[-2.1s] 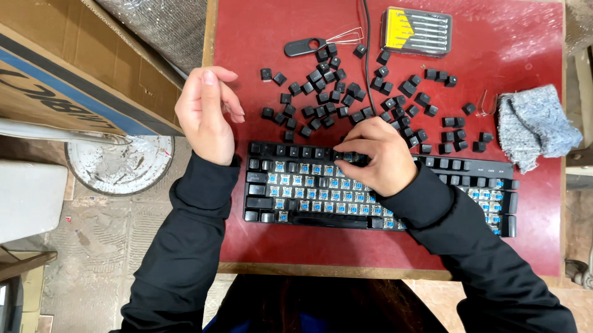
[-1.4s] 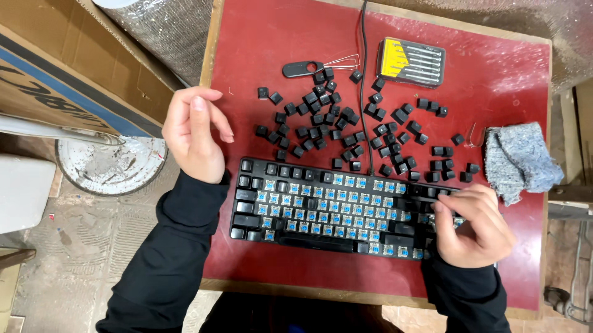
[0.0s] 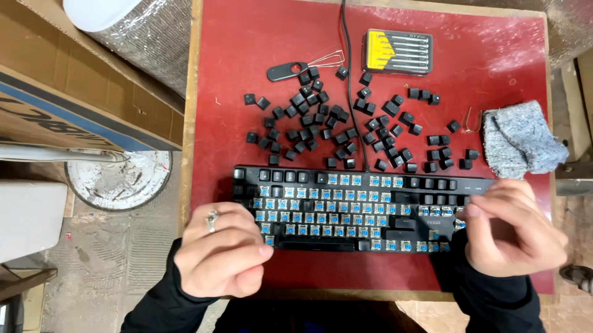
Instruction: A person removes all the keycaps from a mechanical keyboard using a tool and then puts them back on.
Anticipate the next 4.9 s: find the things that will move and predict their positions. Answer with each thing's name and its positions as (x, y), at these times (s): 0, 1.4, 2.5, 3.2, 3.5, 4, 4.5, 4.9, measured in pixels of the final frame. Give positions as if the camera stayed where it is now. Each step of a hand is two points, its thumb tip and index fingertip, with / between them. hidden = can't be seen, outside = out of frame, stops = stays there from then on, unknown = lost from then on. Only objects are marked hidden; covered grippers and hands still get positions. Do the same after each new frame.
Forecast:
black keycap: (313, 130) (327, 129) (491, 254) (488, 254) stops
left hand: (261, 269)/(270, 248) (233, 211)/(249, 199) (240, 176)/(241, 164) (240, 176)/(244, 166) (241, 176)/(245, 167) (239, 173)/(241, 162) (244, 174)/(246, 164) (237, 169)/(247, 165)
right hand: (468, 194)/(474, 196) (325, 138)/(326, 124) (489, 264)/(496, 255) (485, 262)/(492, 252) (489, 262)/(492, 254) (491, 263)/(492, 248) (487, 263)/(491, 251) (482, 261)/(488, 251)

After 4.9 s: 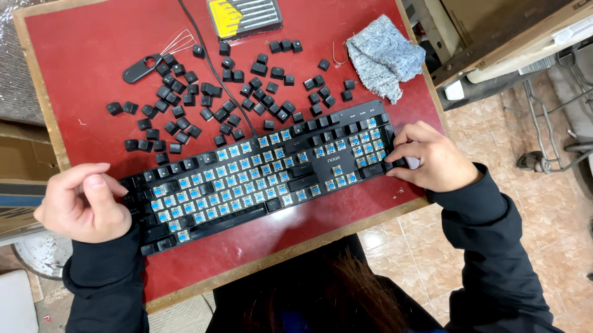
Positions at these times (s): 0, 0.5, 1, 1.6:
left hand: (85, 171)/(104, 165) (83, 177)/(102, 170) (87, 178)/(101, 173) (79, 184)/(101, 176)
right hand: (388, 173)/(388, 162) (393, 175)/(391, 153) (372, 144)/(373, 135) (333, 92)/(338, 92)

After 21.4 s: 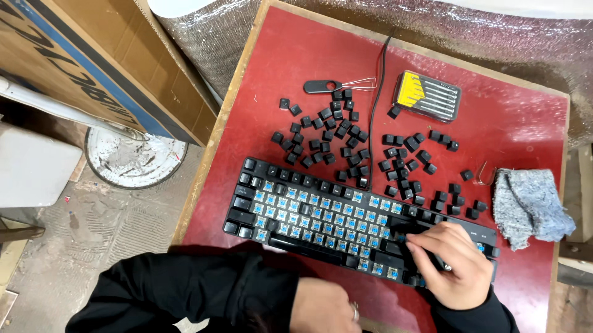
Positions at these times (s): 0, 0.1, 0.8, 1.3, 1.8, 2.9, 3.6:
right hand: (408, 242)/(409, 240) (414, 240)/(416, 240) (446, 239)/(449, 240) (480, 277)/(459, 246) (482, 272)/(460, 242) (473, 259)/(451, 246) (464, 264)/(443, 254)

